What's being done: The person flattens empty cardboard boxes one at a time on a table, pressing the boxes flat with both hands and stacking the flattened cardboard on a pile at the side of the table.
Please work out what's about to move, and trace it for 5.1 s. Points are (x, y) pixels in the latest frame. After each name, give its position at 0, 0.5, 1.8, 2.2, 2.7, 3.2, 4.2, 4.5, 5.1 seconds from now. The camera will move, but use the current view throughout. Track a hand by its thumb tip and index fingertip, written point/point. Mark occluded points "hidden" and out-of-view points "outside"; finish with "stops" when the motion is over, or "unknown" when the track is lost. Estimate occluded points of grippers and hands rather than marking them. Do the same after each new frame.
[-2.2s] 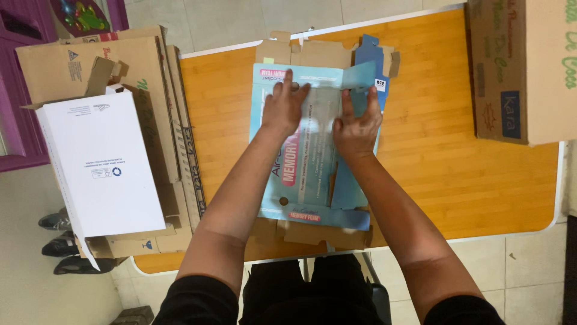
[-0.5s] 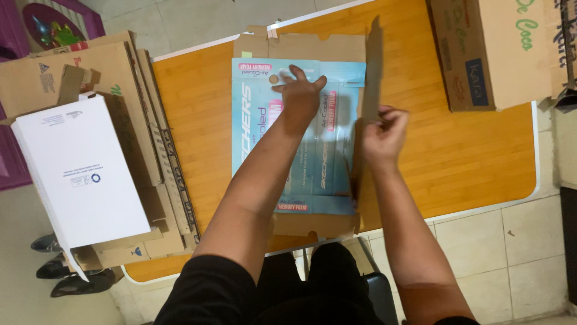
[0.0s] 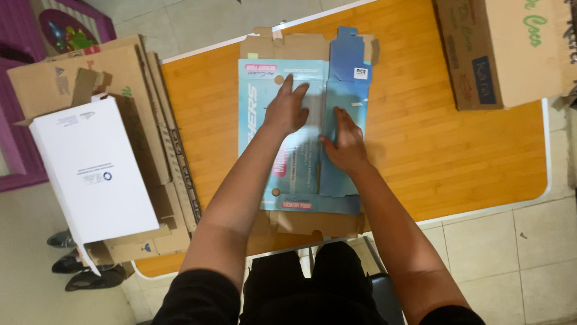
blue Skechers shoe box: (305, 135) (307, 137) (309, 133) (313, 130) (322, 104) (327, 100) (329, 112) (329, 125) (321, 133)
left hand: (303, 113)/(306, 85) (270, 104)/(273, 85) (284, 147)/(271, 124) (309, 195)/(291, 160) (290, 161)/(290, 121) (290, 148)/(288, 124) (303, 147)/(275, 120) (300, 146)/(285, 103) (286, 144)/(279, 113)
right hand: (323, 137)/(338, 106) (335, 119)/(341, 87) (331, 137)/(335, 108) (326, 207)/(326, 169) (320, 196)/(322, 160) (304, 198)/(306, 170) (313, 217)/(319, 174) (301, 225)/(303, 193) (331, 187)/(336, 139)

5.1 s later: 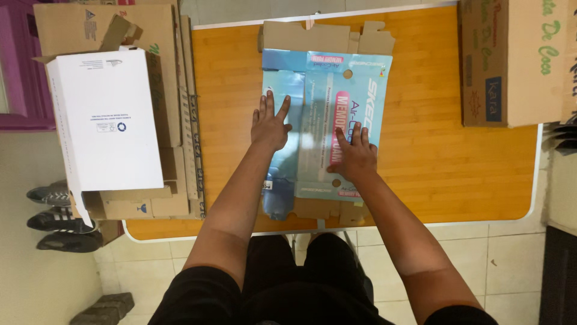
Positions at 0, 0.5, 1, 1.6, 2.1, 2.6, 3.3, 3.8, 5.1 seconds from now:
blue Skechers shoe box: (323, 125) (326, 132) (353, 150) (353, 152) (358, 138) (389, 131) stops
white K-Swiss shoe box: (106, 122) (106, 122) (106, 122) (106, 122) (106, 122) (136, 97) (176, 89) (230, 75) (240, 117)
left hand: (290, 126)/(288, 96) (301, 144)/(293, 118) (317, 171)/(317, 140) (309, 176)/(306, 148) (235, 148)/(207, 121) (148, 136)/(105, 124) (205, 155)/(164, 117) (271, 157)/(249, 114) (228, 155)/(199, 142)
right hand: (327, 174)/(338, 129) (339, 176)/(349, 135) (364, 187)/(379, 148) (359, 189)/(394, 152) (323, 163)/(349, 132) (210, 141)/(230, 105) (227, 124)/(230, 108) (284, 123)/(283, 105) (260, 178)/(269, 145)

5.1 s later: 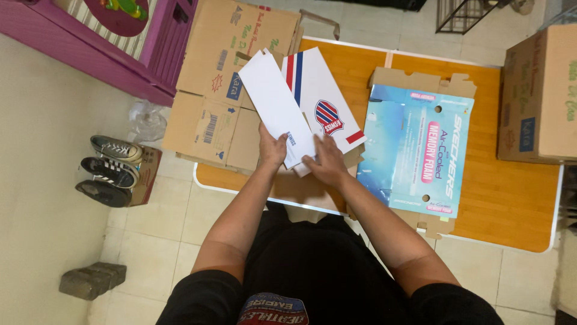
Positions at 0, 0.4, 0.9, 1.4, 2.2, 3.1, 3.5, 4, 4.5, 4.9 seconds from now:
white K-Swiss shoe box: (302, 108) (314, 113) (303, 112) (280, 108) (305, 111) (328, 106) (337, 108) (333, 112) stops
left hand: (284, 134)/(267, 118) (283, 147)/(287, 121) (293, 156)/(279, 139) (246, 160)/(246, 143) (282, 174)/(277, 162) (296, 163)/(299, 152) (287, 154)/(289, 145) (273, 164)/(265, 148) (292, 174)/(283, 164) (285, 174)/(285, 165)
right hand: (305, 158)/(317, 135) (315, 173)/(330, 150) (295, 177)/(315, 136) (275, 179)/(283, 134) (346, 140)/(350, 125) (321, 173)/(347, 141) (332, 180)/(338, 150) (330, 184)/(334, 163) (325, 186)/(335, 165) (332, 186)/(333, 169)

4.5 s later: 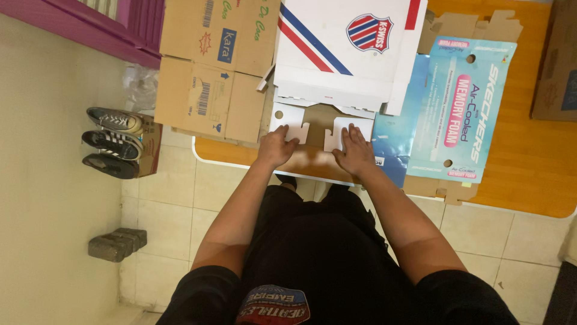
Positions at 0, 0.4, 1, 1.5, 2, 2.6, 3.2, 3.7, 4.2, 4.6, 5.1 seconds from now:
white K-Swiss shoe box: (341, 65) (340, 64) (344, 61) (339, 66) (341, 65) (334, 51) (330, 48) (333, 36) (335, 26) (339, 12) (343, 19)
left hand: (297, 141)/(288, 129) (290, 141)/(290, 130) (294, 113)/(299, 84) (295, 120)/(303, 76) (302, 103)/(295, 73) (313, 39)/outside (314, 21)/outside (313, 1)/outside outside outside outside
right hand: (334, 151)/(345, 128) (341, 151)/(343, 132) (344, 126)/(349, 106) (344, 118)/(362, 89) (343, 121)/(363, 91) (337, 71)/(353, 36) (362, 24)/outside (367, 9)/outside outside outside outside

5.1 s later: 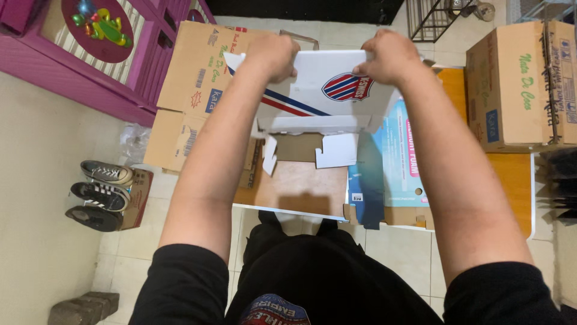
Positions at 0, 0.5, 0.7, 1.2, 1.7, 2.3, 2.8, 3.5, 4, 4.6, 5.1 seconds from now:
white K-Swiss shoe box: (316, 101) (325, 104) (324, 113) (313, 134) (314, 141) (315, 148) (314, 145) (307, 139) (305, 138) (300, 138) (298, 138)
left hand: (293, 75)/(290, 59) (295, 101)/(297, 90) (287, 118)/(294, 98) (284, 154)/(294, 132) (299, 198)/(295, 163) (306, 154)/(299, 116) (310, 135)/(304, 94) (308, 121)/(299, 102) (305, 141)/(298, 121) (293, 189)/(292, 158) (277, 187)/(278, 166)
right hand: (355, 73)/(365, 52) (353, 104)/(353, 90) (346, 129)/(351, 107) (333, 175)/(331, 137) (336, 193)/(329, 163) (330, 200)/(331, 173) (317, 144)/(331, 117) unknown

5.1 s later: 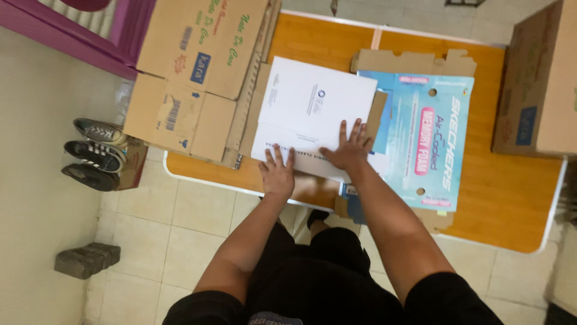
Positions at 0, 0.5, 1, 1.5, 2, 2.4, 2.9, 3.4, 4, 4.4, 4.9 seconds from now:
white K-Swiss shoe box: (314, 119) (332, 120) (346, 118) (336, 119) (360, 81) (405, 113) (406, 132) (400, 136) (408, 144) (392, 143) (404, 141)
left hand: (286, 171)/(289, 148) (314, 166)/(290, 148) (323, 157)/(308, 136) (313, 142)/(308, 125) (328, 113)/(334, 96) (360, 117)/(366, 105) (354, 133)/(359, 120) (350, 145)/(353, 130) (379, 180)/(362, 142) (370, 179)/(345, 144) (374, 165)/(349, 130)
right hand: (320, 151)/(345, 122) (332, 171)/(357, 133) (342, 177)/(367, 141) (346, 159)/(385, 133) (361, 138)/(403, 115) (395, 155)/(439, 134) (406, 164)/(447, 142) (437, 158)/(492, 144) (431, 168)/(480, 155) (409, 172)/(452, 157) (438, 161)/(453, 168)

